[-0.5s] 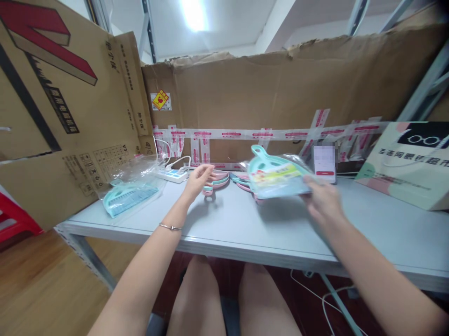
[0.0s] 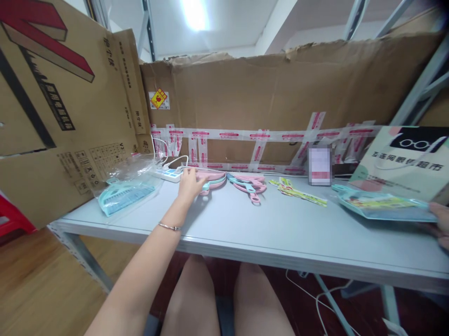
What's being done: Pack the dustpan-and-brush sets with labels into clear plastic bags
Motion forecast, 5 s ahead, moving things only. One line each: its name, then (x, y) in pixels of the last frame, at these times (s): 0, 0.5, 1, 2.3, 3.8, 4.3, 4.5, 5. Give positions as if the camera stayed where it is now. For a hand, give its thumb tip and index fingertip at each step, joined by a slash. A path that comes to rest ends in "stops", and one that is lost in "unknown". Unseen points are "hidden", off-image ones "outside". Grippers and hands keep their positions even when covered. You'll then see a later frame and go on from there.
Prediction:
bagged teal dustpan-and-brush set: (320, 191) (370, 208) stops
pink dustpan: (208, 175) (202, 169) (212, 189) (227, 179) (234, 184) stops
pink brush with white bristles: (248, 180) (248, 180) (254, 184) (237, 181) (236, 185) (236, 187) (235, 188) (232, 188)
yellow-green paper label: (306, 196) (306, 196) (306, 196) (306, 196) (306, 196) (299, 182) (297, 177) (291, 165)
left hand: (208, 178)/(202, 177) (192, 161)/(186, 159) (194, 153)/(198, 154) (234, 156)/(237, 159) (241, 173)/(232, 177) (236, 172)/(227, 177) stops

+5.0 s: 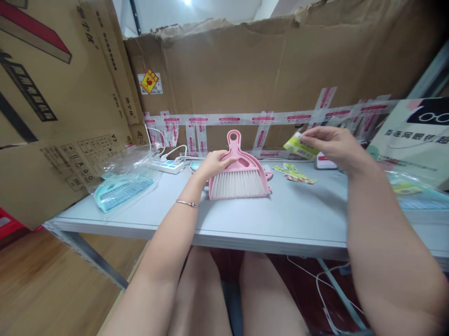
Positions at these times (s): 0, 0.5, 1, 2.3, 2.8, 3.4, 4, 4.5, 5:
pink dustpan: (239, 175) (237, 176) (236, 177) (239, 159) (236, 161) (238, 160) (255, 149) (266, 144) (261, 157)
pink brush with white bristles: (237, 175) (235, 175) (235, 176) (237, 158) (235, 160) (236, 159) (253, 148) (265, 143) (260, 156)
yellow-green paper label: (302, 147) (236, 183) (236, 182) (244, 162) (241, 165) (243, 162) (260, 151) (271, 146) (268, 158)
clear plastic bag: (128, 164) (128, 164) (128, 164) (128, 164) (129, 162) (129, 160) (199, 162) (205, 164) (223, 170)
left hand: (238, 159)/(229, 165) (237, 158)/(226, 167) (231, 180)/(232, 164) (233, 163)/(228, 153) (143, 170)/(145, 169) (143, 177)/(137, 170) (208, 170)/(207, 171) (200, 165)/(205, 169) (234, 176)/(224, 171)
right hand: (297, 143)/(298, 146) (239, 177)/(240, 178) (238, 174)/(244, 170) (242, 164)/(244, 159) (240, 164)/(243, 160) (241, 163)/(245, 158) (257, 154)/(261, 149) (266, 150)/(268, 145) unknown

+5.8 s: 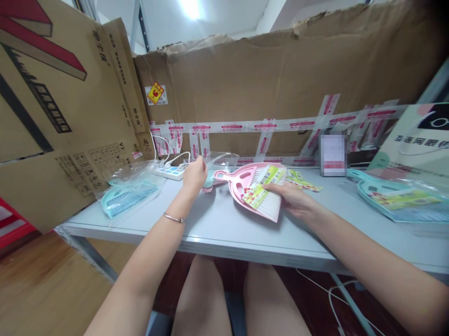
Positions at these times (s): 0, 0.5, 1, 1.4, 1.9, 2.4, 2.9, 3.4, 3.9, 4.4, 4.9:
pink dustpan: (254, 189) (247, 194) (253, 185) (255, 183) (247, 188) (244, 187) (235, 183) (234, 173) (230, 168) (236, 169) (236, 164)
pink brush with white bristles: (253, 189) (247, 193) (253, 185) (254, 183) (245, 188) (243, 186) (234, 181) (234, 172) (230, 167) (236, 167) (236, 162)
yellow-green paper label: (265, 188) (253, 192) (259, 187) (261, 184) (251, 192) (248, 192) (236, 185) (235, 174) (231, 170) (236, 173) (237, 173)
clear plastic bag: (219, 168) (224, 166) (240, 172) (243, 172) (245, 181) (245, 184) (237, 183) (235, 177) (232, 173) (236, 171) (236, 167)
left hand: (204, 167)/(205, 165) (228, 173)/(228, 175) (242, 184)/(242, 186) (245, 187)/(243, 184) (222, 181)/(233, 182) (239, 198)/(236, 189) (218, 188)/(221, 188) (225, 178)/(228, 173) (219, 178)/(218, 175) (225, 184)/(223, 159) (224, 178)/(218, 162)
right hand: (260, 187)/(258, 178) (252, 192)/(249, 185) (256, 186)/(255, 179) (258, 185)/(257, 178) (251, 192)/(253, 184) (250, 191)/(249, 187) (271, 182)/(281, 183) (252, 182)/(253, 180) (264, 169)/(258, 163) (256, 176)/(262, 185) (259, 178)/(271, 155)

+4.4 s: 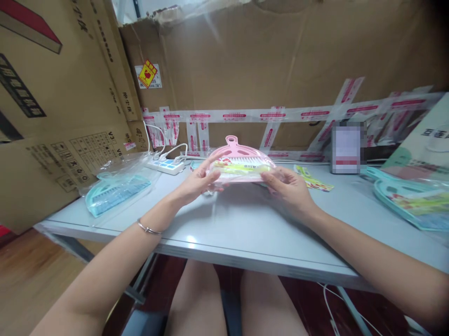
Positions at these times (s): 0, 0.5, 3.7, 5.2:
pink dustpan: (238, 164) (239, 158) outside outside
pink brush with white bristles: (238, 162) (239, 156) outside outside
yellow-green paper label: (239, 170) (239, 170) outside outside
clear plastic bag: (238, 168) (239, 163) outside outside
left hand: (224, 182)/(223, 152) (223, 175)/(216, 156) (218, 125)/(205, 124) (237, 170)/(241, 172)
right hand: (261, 173)/(268, 184) (264, 175)/(279, 149) (326, 120)/(326, 110) (263, 179)/(260, 181)

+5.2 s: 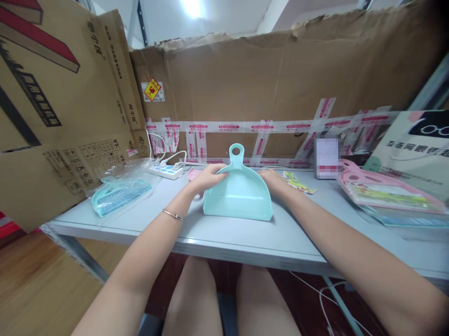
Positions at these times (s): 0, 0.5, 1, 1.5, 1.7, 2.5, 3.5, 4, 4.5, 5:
teal dustpan: (238, 192) (238, 192) (232, 189) (236, 187) (236, 188) (237, 189) (232, 182) (235, 170) (235, 172) (232, 169)
teal brush with blue bristles: hidden (331, 127) (237, 188) (233, 185) (235, 187) (235, 187) (231, 182) (233, 171) (233, 172) (231, 169)
yellow-green paper label: (300, 185) (300, 185) (300, 185) (300, 185) (300, 185) (300, 185) (300, 185) (300, 185) (297, 186) (287, 147)
left hand: (231, 174)/(234, 176) (230, 174)/(236, 174) (230, 160)/(232, 174) (237, 170)/(235, 169) (236, 171)/(235, 171) (232, 167)/(228, 175) (224, 162)/(223, 166) (224, 167)/(223, 166) (224, 168)/(223, 166) (223, 165)/(221, 161)
right hand: (255, 183)/(253, 185) (363, 114)/(346, 107) (241, 167)/(235, 166) (240, 164)/(238, 153) (239, 163)/(244, 152) (235, 163)/(242, 176) (237, 172)/(242, 179) (270, 159)/(273, 169) (293, 186)/(305, 183) (283, 148)/(280, 149)

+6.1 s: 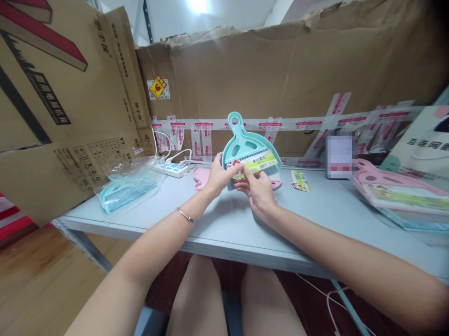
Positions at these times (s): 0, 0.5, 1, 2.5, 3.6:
teal dustpan: (249, 157) (242, 154) (248, 162) hidden (266, 206)
teal brush with blue bristles: (248, 157) (241, 155) (246, 163) hidden (266, 205)
yellow-green paper label: (253, 164) (242, 158) (247, 160) hidden (271, 189)
clear plastic bag: (130, 174) (130, 174) (130, 174) (198, 167) (225, 160)
left hand: (243, 165)/(232, 156) (233, 160)/(228, 153) (210, 151)/(207, 151) (202, 179)/(200, 175) (210, 169)/(209, 174)
right hand: (241, 162)/(249, 172) (248, 163)/(249, 174) (247, 166)/(251, 160) unknown

